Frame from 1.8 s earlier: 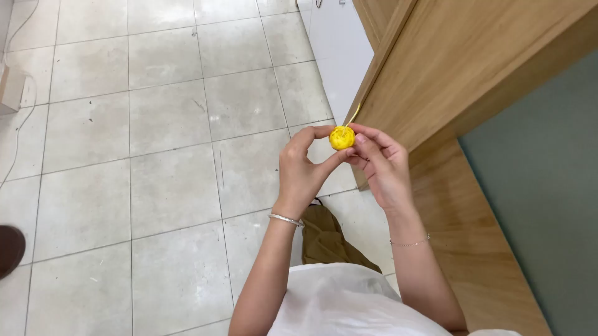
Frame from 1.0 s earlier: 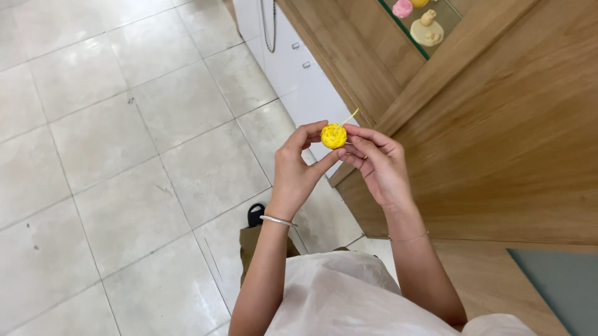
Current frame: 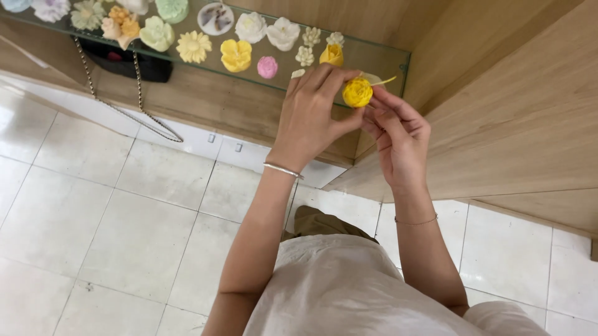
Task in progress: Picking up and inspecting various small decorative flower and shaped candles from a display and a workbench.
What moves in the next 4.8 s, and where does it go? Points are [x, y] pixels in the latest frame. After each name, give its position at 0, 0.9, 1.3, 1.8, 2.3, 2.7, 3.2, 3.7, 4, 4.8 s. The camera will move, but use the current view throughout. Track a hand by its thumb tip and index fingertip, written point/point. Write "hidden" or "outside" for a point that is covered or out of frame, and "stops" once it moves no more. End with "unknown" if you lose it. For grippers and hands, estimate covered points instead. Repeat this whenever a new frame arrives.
round yellow flower candle with long wick: [357, 92] [374, 60] [370, 55] [370, 55] hidden hidden hidden hidden hidden hidden
left hand: [361, 108]/[355, 75] [368, 71]/[369, 49] [374, 52]/[380, 28] [456, 232]/[471, 229] outside outside outside outside outside outside
right hand: [383, 109]/[377, 89] [381, 116]/[376, 100] [393, 135]/[388, 121] [472, 274]/[481, 261] outside outside outside outside outside outside

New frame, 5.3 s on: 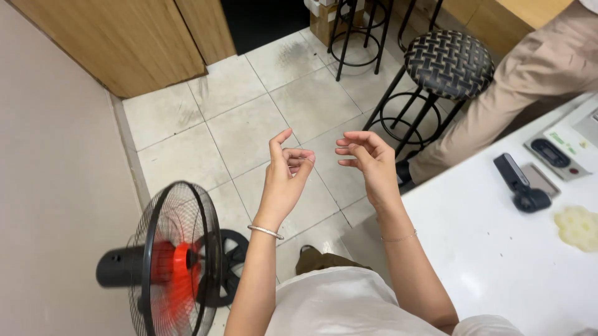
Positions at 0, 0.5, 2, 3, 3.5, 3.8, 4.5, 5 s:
left hand: [311, 159]/[288, 132] [297, 26]/[296, 18] outside outside outside outside outside outside
right hand: [353, 143]/[346, 136] [330, 26]/[327, 22] outside outside outside outside outside outside

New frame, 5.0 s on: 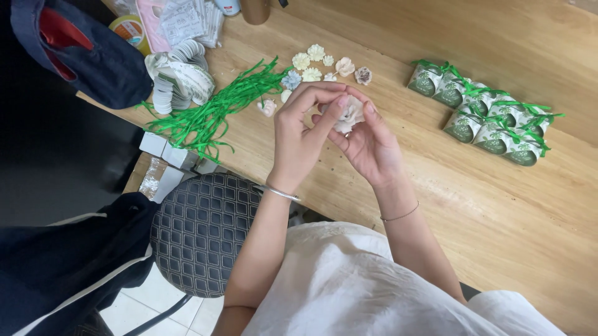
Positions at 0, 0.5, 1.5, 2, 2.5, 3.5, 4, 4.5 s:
pale grey-white flower candle: [349, 113] [365, 101] [367, 85] [362, 75] [343, 72] [159, 174] outside outside
left hand: [344, 101]/[343, 95] [370, 126]/[350, 63] [354, 108]/[342, 77] [367, 113]/[343, 68] [357, 105]/[317, 51] [184, 180]/[132, 154] outside outside
right hand: [371, 104]/[346, 88] [394, 90]/[355, 92] [391, 95]/[372, 87] [394, 103]/[383, 72] [363, 123]/[403, 83] [236, 161]/[224, 126] outside outside

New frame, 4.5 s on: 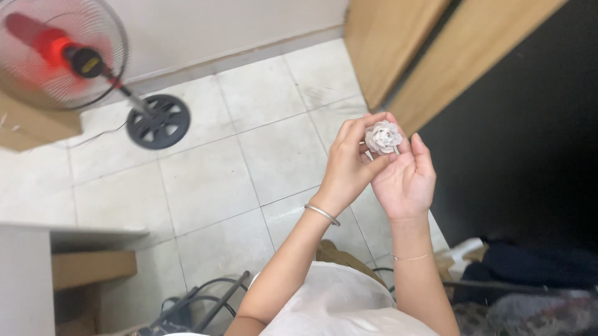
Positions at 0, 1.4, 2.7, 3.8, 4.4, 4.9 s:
pale grey-white flower candle: [383, 137] outside outside outside outside outside
left hand: [390, 154]/[384, 113] [18, 109]/outside outside outside outside outside
right hand: [417, 135]/[387, 115] outside outside outside outside outside

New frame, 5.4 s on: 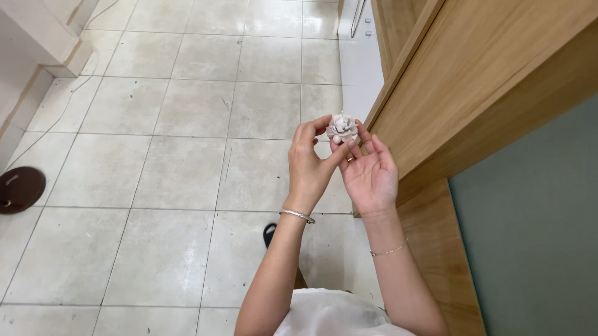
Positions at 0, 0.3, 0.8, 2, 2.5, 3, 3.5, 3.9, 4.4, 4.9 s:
pale grey-white flower candle: [342, 129] [333, 37] outside outside [416, 16] [419, 47] [422, 60] [424, 70] [424, 58] [425, 57]
left hand: [350, 144]/[328, 118] [338, 50]/[323, 29] outside outside outside outside outside outside [372, 28]/[376, 29] [361, 20]/[367, 23]
right hand: [376, 137]/[355, 123] [362, 53]/[349, 43] outside outside [411, 16]/[422, 20] [413, 47]/[421, 52] [416, 78]/[428, 84] [419, 70]/[427, 73] [397, 61]/[420, 62] [386, 15]/[400, 23]

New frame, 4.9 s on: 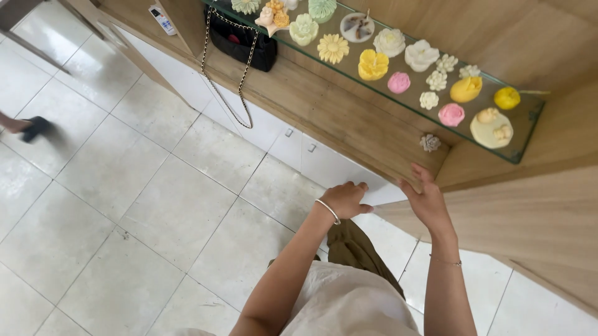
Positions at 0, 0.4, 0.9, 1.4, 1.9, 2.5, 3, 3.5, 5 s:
left hand: [371, 207]/[363, 189] [380, 248]/[377, 219] outside outside outside outside outside outside unknown
right hand: [400, 180]/[413, 164] [411, 233]/[428, 215] outside outside outside outside outside outside unknown

